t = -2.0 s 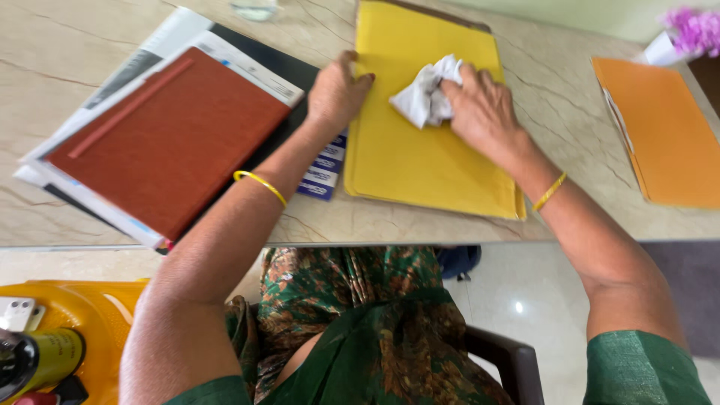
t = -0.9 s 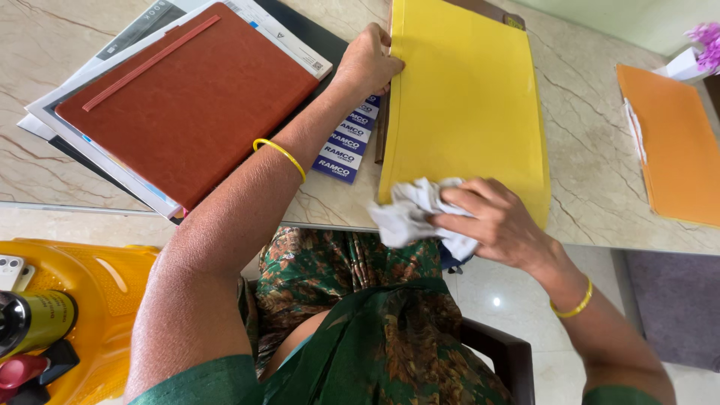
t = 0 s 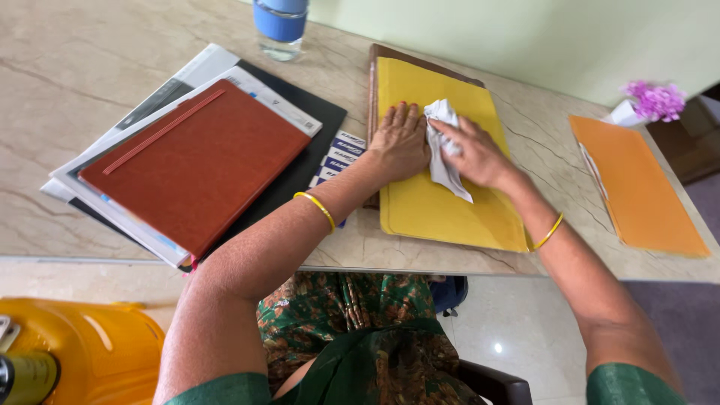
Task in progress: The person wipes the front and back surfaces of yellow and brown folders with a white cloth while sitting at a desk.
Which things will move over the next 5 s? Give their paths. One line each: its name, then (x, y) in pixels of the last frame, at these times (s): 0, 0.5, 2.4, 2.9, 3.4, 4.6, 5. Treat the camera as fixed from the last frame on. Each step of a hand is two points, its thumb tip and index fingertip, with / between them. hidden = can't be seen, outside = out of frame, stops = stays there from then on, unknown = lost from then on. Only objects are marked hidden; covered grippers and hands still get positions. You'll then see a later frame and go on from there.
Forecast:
white cloth: (446, 146) (404, 84) (420, 114) (425, 161) (431, 219) (517, 191) (541, 239)
yellow folder: (447, 155) (448, 157) (460, 161) hidden hidden (448, 175) (446, 167)
left hand: (426, 143)/(420, 111) (430, 144)/(418, 112) (444, 162)/(441, 96) unknown
right hand: (450, 145)/(444, 114) (411, 97)/(395, 75) (420, 130)/(418, 108) unknown

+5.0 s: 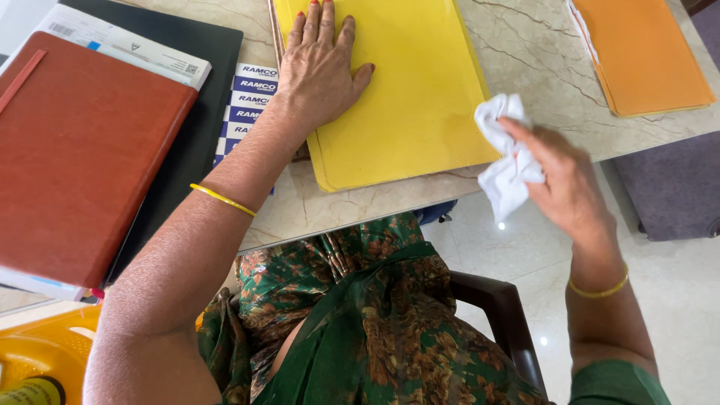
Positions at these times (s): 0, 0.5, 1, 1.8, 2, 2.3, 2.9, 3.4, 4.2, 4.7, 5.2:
white cloth: (509, 153) (413, 17) outside (412, 131) (438, 81) (411, 15) outside (411, 32) (455, 95) outside (446, 76)
yellow folder: (388, 77) (384, 65) (389, 67) (398, 82) (389, 76) (400, 84) (398, 84) (405, 94) (398, 84) (401, 86) (391, 81)
left hand: (369, 65)/(345, 14) (365, 63)/(344, 16) (381, 56)/outside (363, 59)/(342, 11) (355, 53)/(339, 7) (346, 53)/(340, 8) (346, 50)/outside (364, 62)/outside (373, 57)/outside (352, 47)/(338, 2) (342, 49)/(326, 3)
right hand: (513, 154)/(503, 117) (413, 34)/outside outside (407, 147)/(393, 117) (427, 99)/(412, 69) (406, 32)/outside (425, 9)/outside (402, 18)/(400, 6) (439, 113)/(426, 83) outside (451, 84)/(444, 49)

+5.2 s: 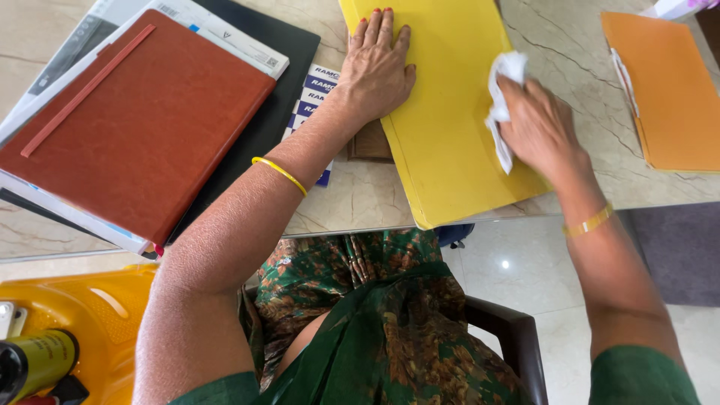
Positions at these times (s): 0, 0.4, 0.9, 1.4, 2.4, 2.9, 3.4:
white cloth: (504, 104) (434, 48) (494, 172) (482, 150) (606, 98) (606, 98) hidden
yellow folder: (448, 101) (454, 105) (457, 109) (460, 103) (449, 114) (495, 137) (677, 140)
left hand: (409, 67)/(401, 24) (445, 44)/outside (435, 75)/(416, 24) (432, 70)/(416, 21) (401, 188)/(354, 110) (396, 217)/(390, 172) (580, 172)/(577, 126)
right hand: (505, 112)/(504, 79) (402, 42)/(393, 14) (481, 207)/(474, 168) (466, 178)/(455, 138) (547, 146)/(541, 109) (560, 199)/(555, 150) outside

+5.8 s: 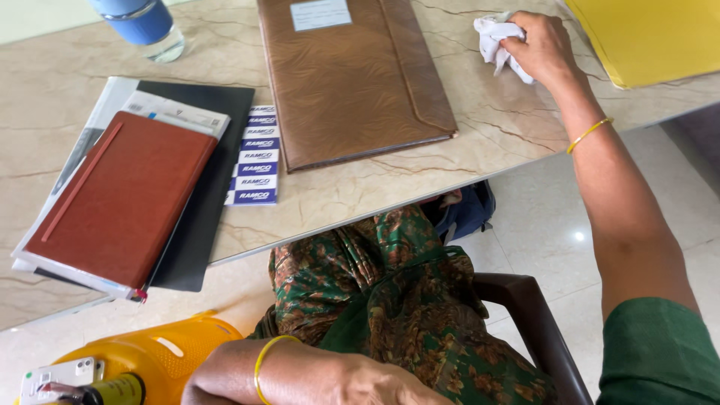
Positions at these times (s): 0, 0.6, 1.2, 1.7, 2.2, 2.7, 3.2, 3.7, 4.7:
white cloth: (501, 45) (323, 115) (251, 46) outside outside (329, 31) (333, 3) outside outside
right hand: (504, 38)/(506, 31) (353, 126)/(329, 116) (287, 64)/(256, 60) outside (343, 15)/(332, 7) (352, 53)/(335, 51) (356, 32)/(346, 16) (345, 9)/outside (399, 1)/outside

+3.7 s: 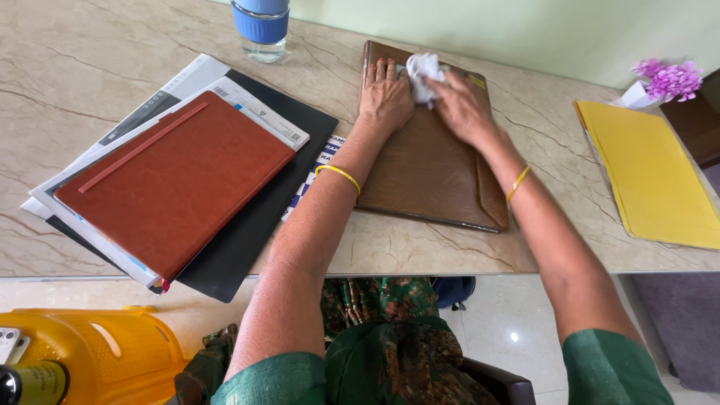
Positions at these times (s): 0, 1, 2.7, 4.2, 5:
white cloth: (424, 77) (471, 96) (385, 141) (390, 151) (415, 147)
left hand: (404, 86)/(399, 66) (402, 99)/(394, 73) (406, 75)/(407, 72) (409, 80)/(391, 52) unknown
right hand: (435, 100)/(426, 81) (480, 112)/(471, 98) (401, 150)/(383, 142) (425, 164)/(409, 167) (430, 174)/(417, 154)

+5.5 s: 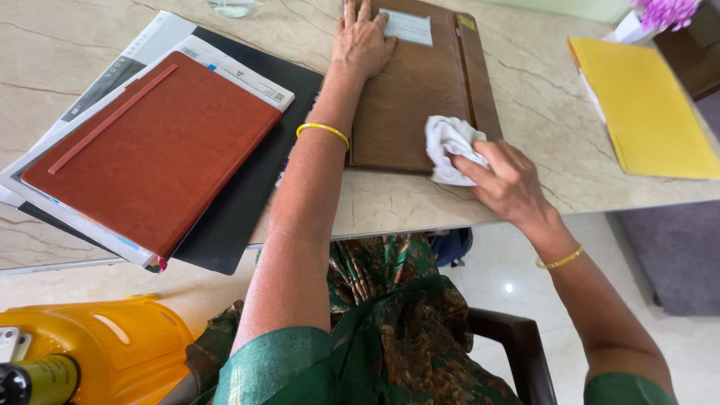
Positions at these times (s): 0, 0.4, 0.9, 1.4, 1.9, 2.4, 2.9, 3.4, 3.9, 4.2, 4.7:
white cloth: (453, 147) (397, 129) (404, 47) outside (344, 98) outside (474, 62) (430, 43) (459, 85) (447, 81) (423, 68)
left hand: (395, 40)/(382, 14) (394, 36)/(381, 11) (386, 37)/(379, 16) outside outside (397, 32)/outside (395, 40)/outside (379, 28)/outside (448, 60)/(440, 41) (448, 35)/(438, 2) (396, 44)/(384, 15)
right hand: (475, 173)/(459, 160) (410, 158)/(394, 136) (423, 69)/(404, 56) (369, 5)/outside (357, 89)/(340, 105) outside (496, 90)/(478, 73) (456, 60)/(430, 42) (470, 68)/(471, 54) (451, 58)/(447, 42) (418, 83)/(424, 49)

